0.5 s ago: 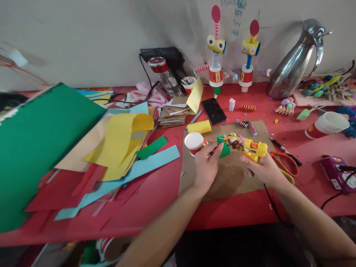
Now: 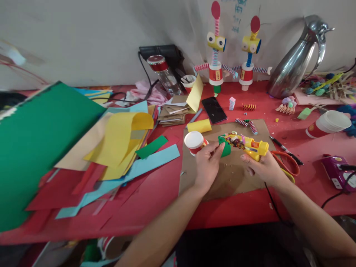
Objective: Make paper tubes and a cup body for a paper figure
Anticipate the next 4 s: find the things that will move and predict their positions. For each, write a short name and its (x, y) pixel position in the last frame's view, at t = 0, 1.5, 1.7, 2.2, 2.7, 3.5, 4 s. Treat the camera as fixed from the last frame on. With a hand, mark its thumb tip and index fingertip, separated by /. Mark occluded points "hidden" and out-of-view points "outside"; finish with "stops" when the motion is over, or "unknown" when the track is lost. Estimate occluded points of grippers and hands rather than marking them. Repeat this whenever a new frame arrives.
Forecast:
small green paper piece: (225, 147) (238, 145) (239, 146) (234, 151) stops
yellow hot glue gun: (251, 145) (295, 144) stops
left hand: (224, 144)/(224, 153) (231, 151)/(235, 151) (232, 152)/(235, 154) (232, 153)/(230, 155) (231, 151)/(230, 154) (232, 152)/(235, 154) (232, 153)/(235, 155)
right hand: (234, 157)/(236, 157) (252, 140)/(250, 152) (242, 141)/(242, 147) (242, 147)/(235, 148) (240, 147)/(236, 151) (238, 149)/(235, 148) (239, 149)/(236, 148)

